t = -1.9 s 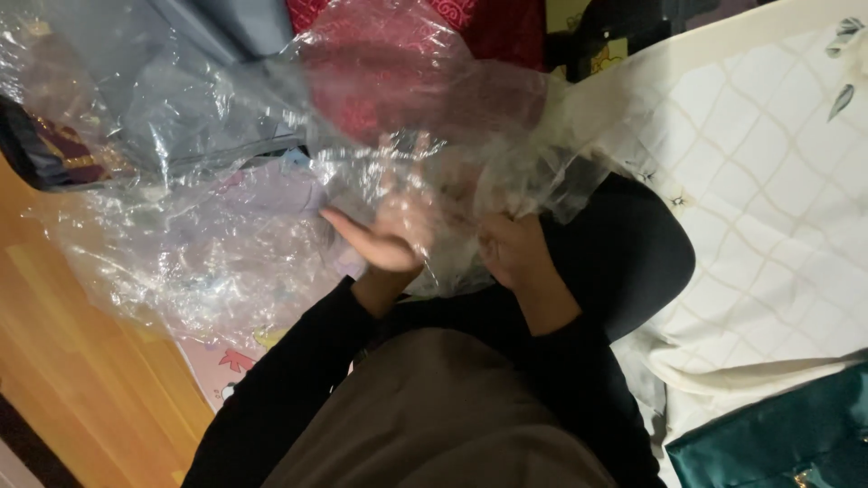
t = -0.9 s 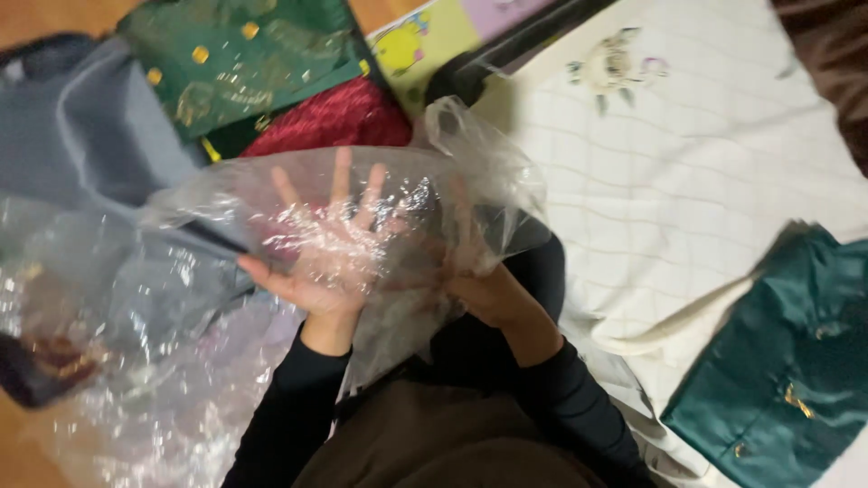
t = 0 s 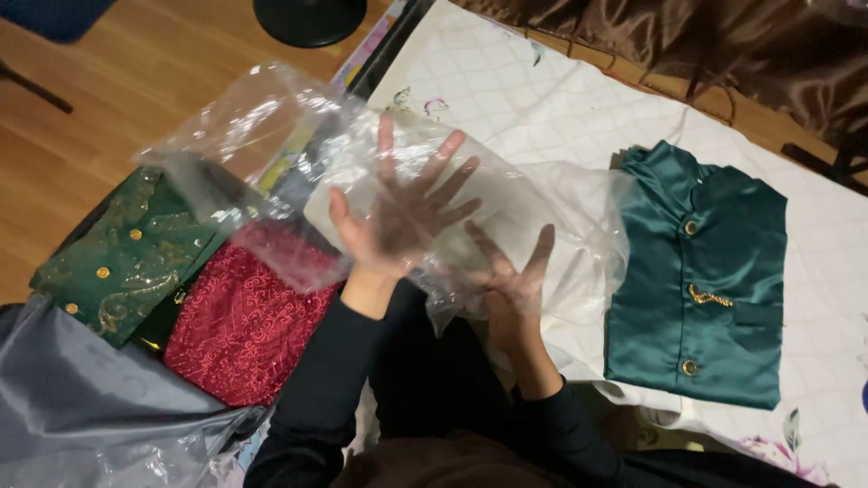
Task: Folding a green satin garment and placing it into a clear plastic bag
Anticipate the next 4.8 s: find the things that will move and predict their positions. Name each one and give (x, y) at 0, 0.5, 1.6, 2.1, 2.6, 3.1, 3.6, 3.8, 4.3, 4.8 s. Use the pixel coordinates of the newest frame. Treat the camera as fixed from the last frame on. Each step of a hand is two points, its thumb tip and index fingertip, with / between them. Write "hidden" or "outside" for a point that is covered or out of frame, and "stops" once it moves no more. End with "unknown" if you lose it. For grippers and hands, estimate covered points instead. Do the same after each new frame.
clear plastic bag: (400, 197) (508, 168) (499, 200) (497, 203) (516, 169) (521, 158) (496, 144) (507, 138) (494, 140) (482, 139)
left hand: (335, 188)/(393, 122) (447, 100)/(477, 62) (478, 200)/(463, 173) (453, 156)/(485, 143) (481, 117)/(503, 88) (440, 174)/(448, 169) (436, 172)/(413, 153) (496, 196)/(487, 163) (458, 250)/(474, 222) (444, 226)/(439, 232)
right hand: (478, 299)/(552, 227) (502, 290)/(590, 229) (482, 223)/(506, 172) (469, 229)/(492, 216) (473, 264)/(482, 270) (458, 208)/(464, 218) (454, 228)/(477, 185) (477, 250)/(496, 203) (506, 259)/(532, 217) (500, 259)/(494, 246)

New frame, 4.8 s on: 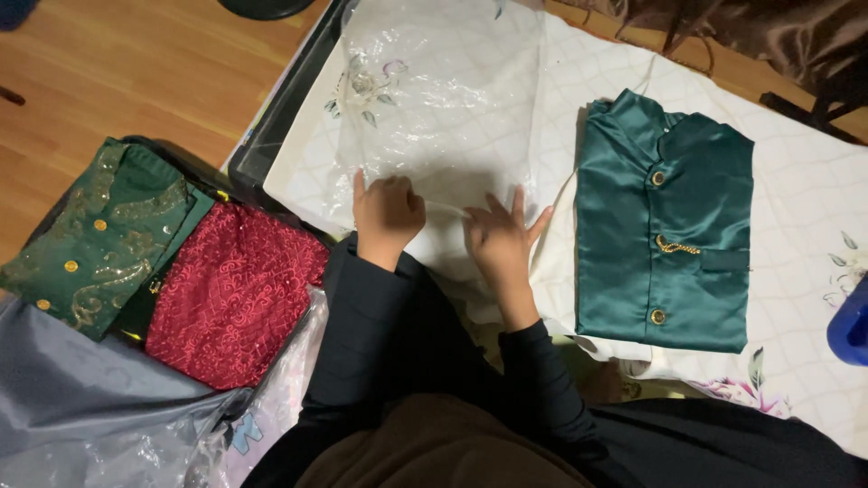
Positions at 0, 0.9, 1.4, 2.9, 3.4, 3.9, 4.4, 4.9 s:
clear plastic bag: (441, 102) (465, 107) (466, 110) (474, 120) (467, 109) (460, 103) stops
left hand: (413, 196)/(409, 202) (453, 196)/(450, 198) (431, 170)/(431, 167) (412, 187)/(403, 199) (405, 166)/(401, 160) (376, 172)/(377, 143) (541, 218)/(558, 187) (627, 200)/(650, 171)
right hand: (474, 223)/(468, 212) (449, 215)/(458, 209) (453, 233)/(456, 234) (432, 218)/(429, 222) (419, 222)/(421, 223) (445, 230)/(438, 221) (560, 222)/(560, 192) (614, 232)/(638, 187)

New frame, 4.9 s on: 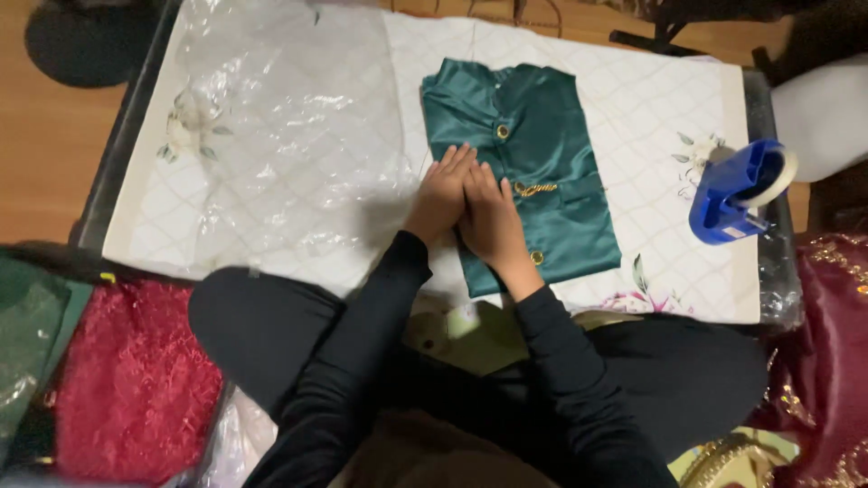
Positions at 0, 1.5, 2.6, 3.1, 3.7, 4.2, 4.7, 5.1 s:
left hand: (466, 184)/(475, 152) (442, 95)/(424, 100) (492, 127)/(490, 100) (481, 100)/(471, 66) (532, 157)/(537, 117) (526, 144)/(525, 115) (562, 105)/(572, 96) (559, 109)/(558, 98)
right hand: (460, 220)/(464, 171) (451, 175)/(456, 137) (444, 190)/(447, 164) (466, 175)/(459, 173) (529, 188)/(541, 155) (566, 165)/(578, 138) (563, 166)/(570, 155) (559, 173)/(567, 167)

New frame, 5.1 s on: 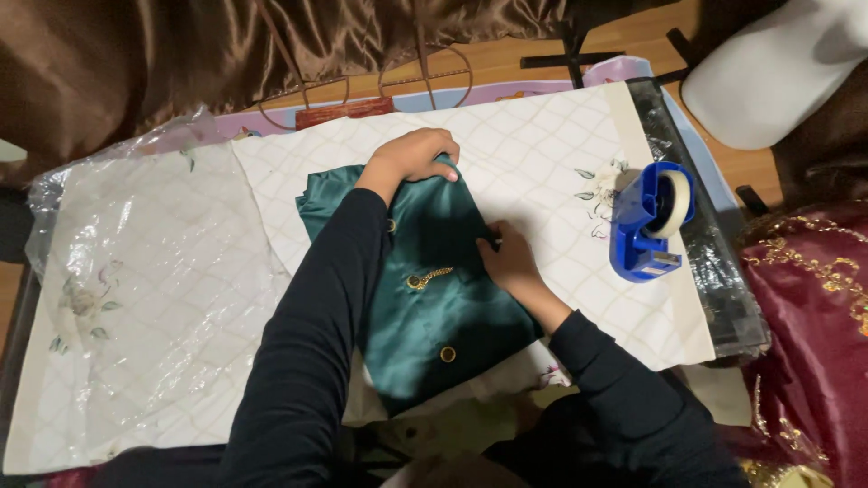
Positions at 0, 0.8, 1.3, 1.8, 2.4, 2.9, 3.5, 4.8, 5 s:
green satin garment with gold buttons and chain: (420, 271) (420, 280) (420, 280) (420, 280) (420, 280) (413, 283) stops
left hand: (454, 180)/(451, 168) (472, 224)/(487, 211) (458, 179)/(456, 165) (480, 269)/(478, 236) (481, 271)/(479, 244) (488, 291)/(492, 267) (521, 331)/(534, 304) (447, 369)/(429, 327) (413, 375)/(389, 337)
right hand: (478, 242)/(487, 231) (459, 264)/(476, 221) (445, 284)/(482, 237) (469, 283)/(484, 237) (547, 321)/(561, 292) (544, 336)/(550, 334) (553, 341)/(551, 350) (488, 340)/(495, 293) (514, 325)/(527, 285)

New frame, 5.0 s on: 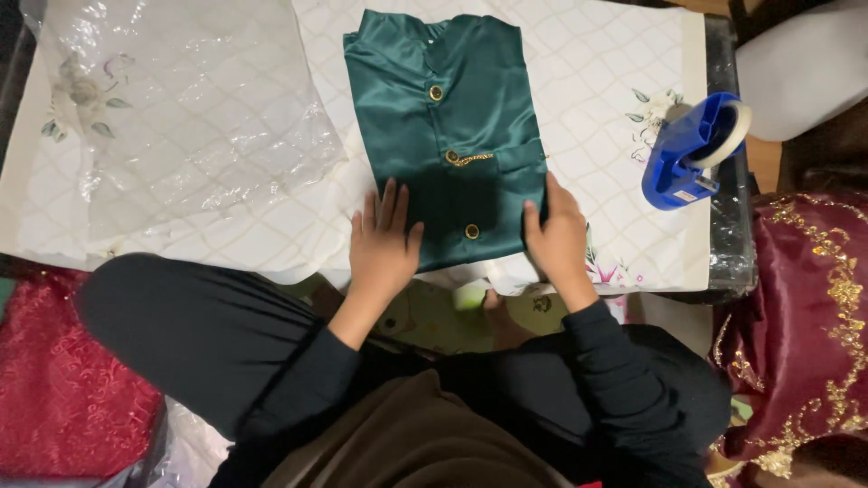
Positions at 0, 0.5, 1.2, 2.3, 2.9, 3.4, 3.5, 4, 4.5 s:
green satin garment with gold buttons and chain: (449, 141) (446, 141) (446, 134) (443, 112) (431, 106) (442, 136) (448, 138) (491, 142) (471, 149)
left hand: (424, 228)/(406, 190) (478, 256)/(484, 208) (517, 270)/(515, 264) (462, 185)/(452, 183) (436, 178)/(415, 172) (452, 203)/(436, 195) (451, 203)/(433, 192) (440, 182)/(413, 160) (387, 180)/(377, 158)
right hand: (525, 205)/(546, 171) (530, 202)/(533, 209) (527, 203)/(525, 202) (476, 224)/(485, 285) (550, 151)/(496, 158) (521, 149)/(509, 148) (521, 150)/(513, 144) (512, 180)/(509, 174) (527, 175)/(517, 181)

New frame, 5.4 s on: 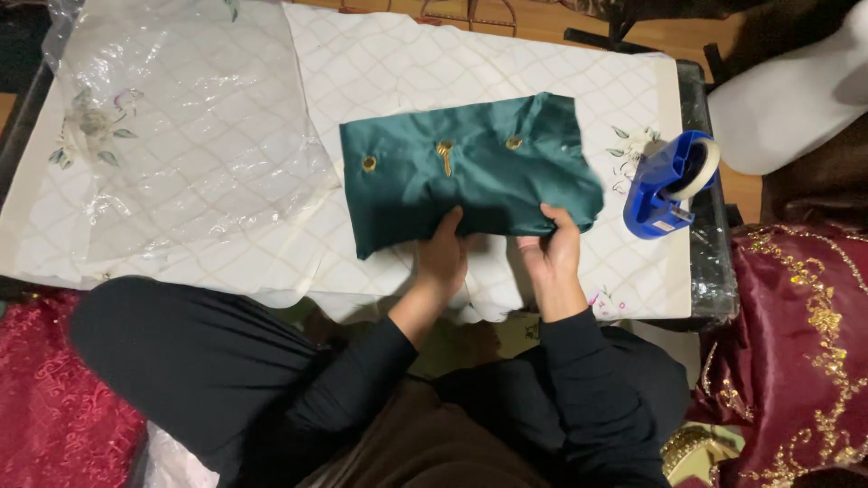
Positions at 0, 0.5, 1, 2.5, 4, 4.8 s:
green satin garment with gold buttons and chain: (465, 169) (463, 196) (459, 213) (461, 221) (479, 233) (487, 234)
left hand: (460, 203)/(447, 202) (424, 230)/(417, 236) (412, 242)/(406, 229) (380, 254)/(368, 232) (388, 206)/(362, 158) (287, 232)/(290, 166)
right hand: (547, 208)/(547, 202) (455, 275)/(431, 263) (455, 217)/(452, 182) (465, 150)/(467, 131) (428, 219)/(459, 178) (436, 203)/(455, 162)

